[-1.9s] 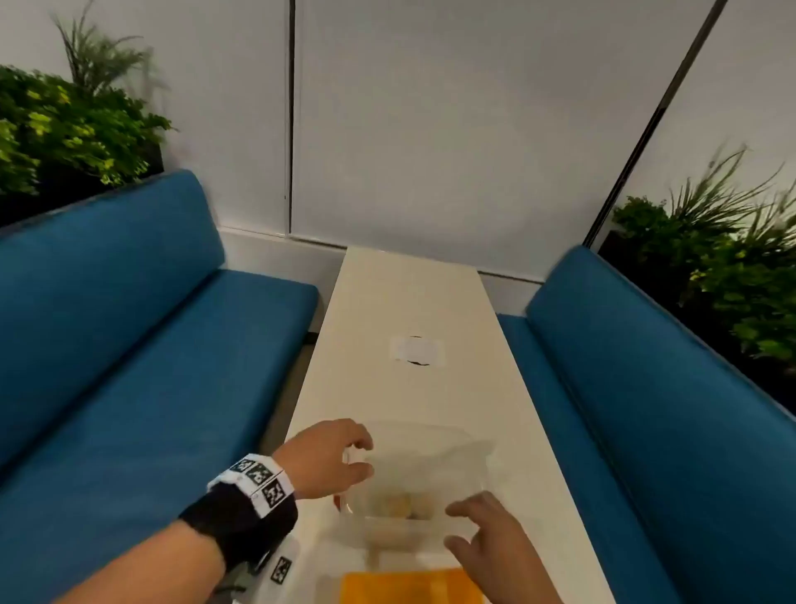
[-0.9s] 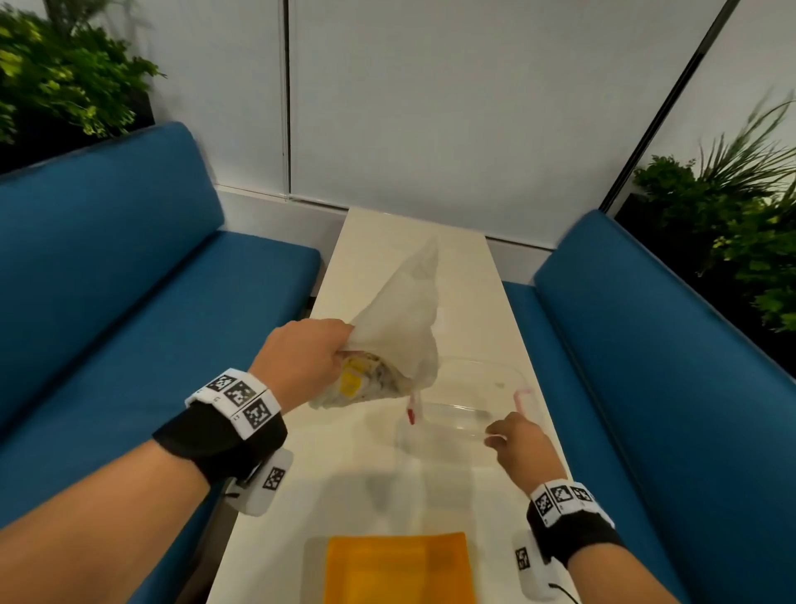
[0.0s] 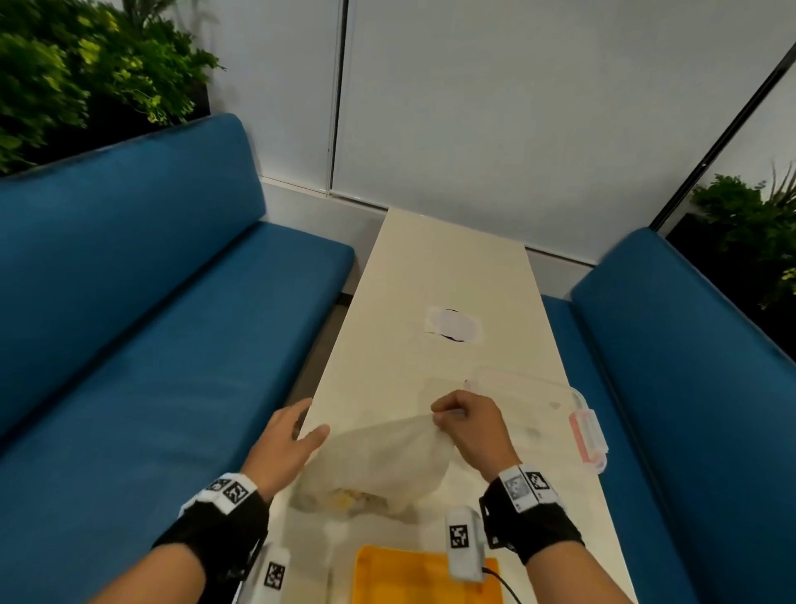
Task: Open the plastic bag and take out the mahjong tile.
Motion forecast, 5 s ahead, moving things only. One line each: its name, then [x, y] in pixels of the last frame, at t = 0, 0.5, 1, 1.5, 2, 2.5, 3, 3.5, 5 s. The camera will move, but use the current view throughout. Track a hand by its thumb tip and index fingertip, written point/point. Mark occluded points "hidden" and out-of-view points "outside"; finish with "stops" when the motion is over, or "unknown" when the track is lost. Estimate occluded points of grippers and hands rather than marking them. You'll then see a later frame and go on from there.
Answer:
translucent plastic bag: [374, 468] [373, 447] [336, 470] [370, 453] [362, 456] [363, 426] [364, 456] [345, 465] [347, 442]
left hand: [327, 426]/[317, 401] [304, 391]/[312, 390] [301, 393]/[306, 395] [300, 388]/[305, 394] [322, 385]/[323, 397] [295, 400]/[301, 418] [322, 459]/[341, 457] [298, 436]/[314, 439] [342, 474]/[345, 414]
right hand: [439, 422]/[434, 417] [462, 394]/[459, 389] [320, 389]/[321, 391] [481, 419]/[486, 413] [447, 415]/[445, 421] [445, 439]/[440, 436] [439, 476]/[443, 477] [406, 487]/[395, 465] [386, 419]/[387, 421]

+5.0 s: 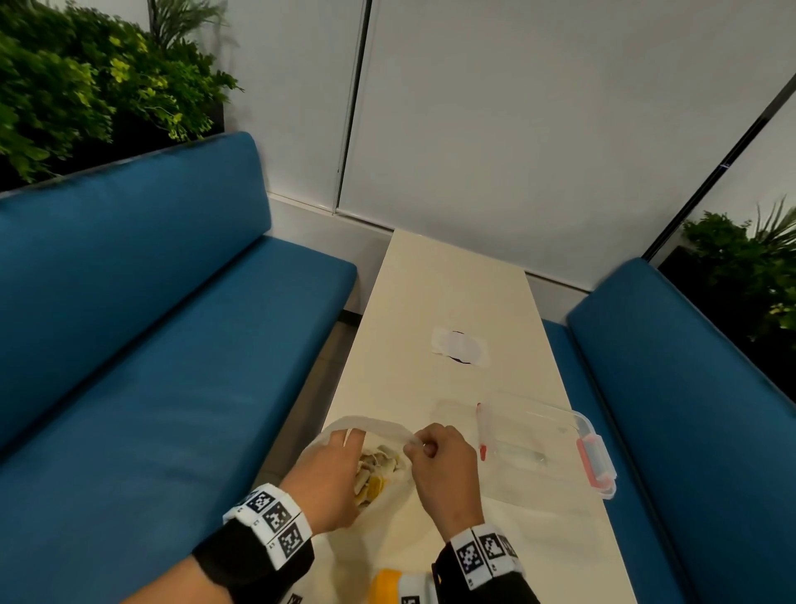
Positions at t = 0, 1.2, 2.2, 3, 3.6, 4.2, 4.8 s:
translucent plastic bag: [373, 463] [379, 467] [374, 462] [383, 461] [381, 464] [392, 483] [369, 551]
handful of yellow and white tiles: hidden hidden hidden [382, 451] [390, 464] [364, 458] [353, 493]
left hand: [365, 495]/[367, 435] [394, 490]/[393, 490] [394, 473]/[392, 487] [396, 456]/[407, 444] [397, 488]/[406, 475] [379, 469]/[374, 443] [376, 511]/[376, 470]
right hand: [410, 441]/[412, 443] [429, 471]/[420, 474] [427, 459]/[418, 460] [430, 442]/[424, 443] [419, 449]/[419, 448] [423, 452]/[426, 448] [375, 531]/[374, 492]

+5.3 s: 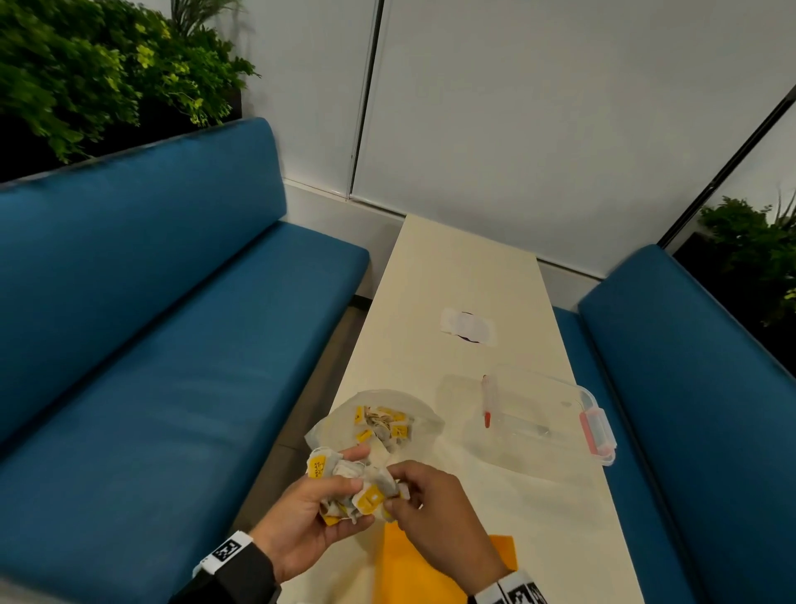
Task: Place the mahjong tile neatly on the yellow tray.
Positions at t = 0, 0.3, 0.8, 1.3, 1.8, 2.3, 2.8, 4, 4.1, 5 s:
handful of yellow and white tiles: [351, 486] [348, 503] [327, 506] [328, 542] [366, 592] outside outside [340, 566] [340, 568] [323, 570]
small yellow and white tile: hidden [385, 495] [408, 492] [417, 522] [395, 547] [386, 541] [384, 540] hidden hidden [386, 535]
small yellow and white tile: hidden hidden hidden hidden hidden hidden hidden hidden [361, 570] [400, 537]
left hand: [366, 490]/[374, 456] [375, 492]/[377, 479] [351, 492]/[349, 480] [356, 542]/[349, 527] [391, 602]/[385, 582] outside outside [368, 540]/[374, 552] [366, 541]/[370, 552] [353, 557]/[351, 555]
right hand: [388, 502]/[375, 482] [380, 493]/[365, 478] [398, 488]/[393, 488] [430, 509]/[419, 509] [415, 535]/[404, 538] [391, 527]/[394, 529] [391, 522]/[397, 522] [373, 581]/[358, 580] [372, 581]/[361, 581] [407, 540]/[417, 537]

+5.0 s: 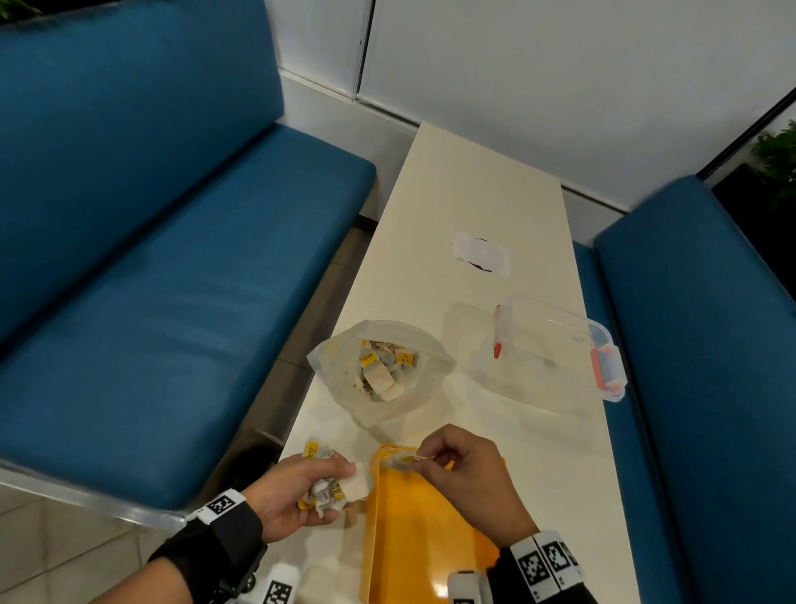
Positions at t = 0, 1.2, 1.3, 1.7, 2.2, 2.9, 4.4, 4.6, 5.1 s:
handful of yellow and white tiles: [326, 483] [333, 486] [338, 487] [345, 489] [338, 475] [350, 470] [337, 473] [346, 474] [356, 480]
small yellow and white tile: [405, 461] [393, 473] [394, 469] [393, 470] [391, 461] stops
small yellow and white tile: hidden hidden hidden hidden hidden [383, 457] [420, 467] [411, 481] [394, 481]
left hand: [356, 474]/[353, 471] [362, 476]/[360, 475] [367, 478]/[363, 476] [374, 482]/[366, 479] [368, 464]/[366, 465] [373, 443]/[380, 456] [365, 461]/[358, 462] [378, 466]/[366, 464] [394, 492]/[377, 477]
right hand: [413, 464]/[422, 462] [404, 478]/[397, 473] [403, 470]/[396, 469] [400, 469]/[393, 463] [408, 467]/[410, 453] [391, 466]/[387, 462] [427, 472]/[431, 468] [418, 478]/[421, 474] [400, 477]/[400, 473]

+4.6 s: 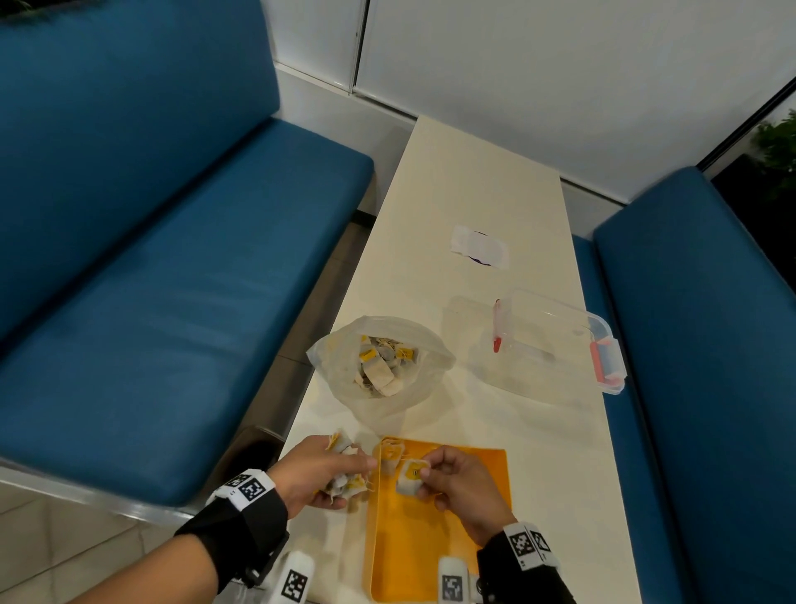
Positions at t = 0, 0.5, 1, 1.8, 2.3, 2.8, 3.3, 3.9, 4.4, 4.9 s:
handful of yellow and white tiles: [347, 469] [357, 475] [357, 474] [349, 462] [349, 456] [349, 456] [320, 449] [333, 463] [349, 467] [354, 466]
small yellow and white tile: [412, 476] [395, 475] [391, 473] hidden hidden hidden [391, 465] [391, 465] [391, 465] hidden
small yellow and white tile: hidden hidden hidden hidden [374, 460] [378, 463] [403, 472] [416, 481] [393, 488] [390, 485]
left hand: [379, 461]/[367, 459] [395, 487]/[378, 472] [393, 489]/[377, 475] [360, 426]/[374, 441] [359, 420]/[376, 432] [349, 418]/[369, 427] [329, 416]/[347, 423] [353, 433]/[360, 441] [386, 467]/[372, 461] [386, 476]/[371, 462]
right hand: [419, 472]/[422, 468] [400, 471]/[401, 467] [397, 463]/[400, 458] [385, 478]/[375, 457] [385, 460]/[394, 466] [380, 473]/[389, 465] [413, 468]/[417, 466] [426, 475]/[430, 473] [398, 488]/[401, 482] [393, 472]/[396, 469]

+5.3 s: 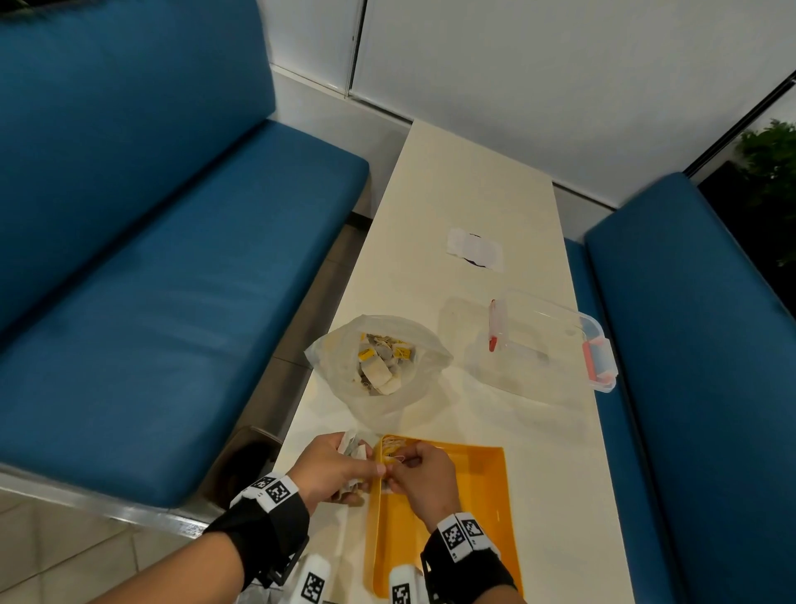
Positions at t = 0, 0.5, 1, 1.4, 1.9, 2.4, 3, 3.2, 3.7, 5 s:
handful of yellow and white tiles: [354, 463] [342, 457] [343, 466] [336, 471] [346, 472] [358, 475] [358, 475] [356, 475] [337, 473] [333, 475]
small yellow and white tile: hidden [344, 439] [347, 441] [401, 453] [414, 468] [392, 493] [388, 490] [387, 489] [388, 497] [388, 497]
small yellow and white tile: hidden hidden hidden hidden hidden hidden hidden hidden [369, 451] [394, 448]
left hand: [386, 472]/[371, 458] [360, 481]/[362, 461] [361, 493]/[366, 466] [358, 487]/[358, 466] [373, 484]/[368, 468] [389, 486]/[375, 470] [385, 490]/[373, 476] [386, 484]/[373, 476] [351, 448]/[369, 430] [341, 457]/[367, 444]
right hand: [391, 467]/[395, 461] [355, 445]/[342, 425] [357, 434]/[356, 432] [407, 453]/[414, 452] [422, 464]/[422, 461] [392, 491]/[396, 487] [387, 476]/[394, 475] [388, 479]/[397, 470] [377, 457]/[383, 454] [406, 459]/[410, 455]

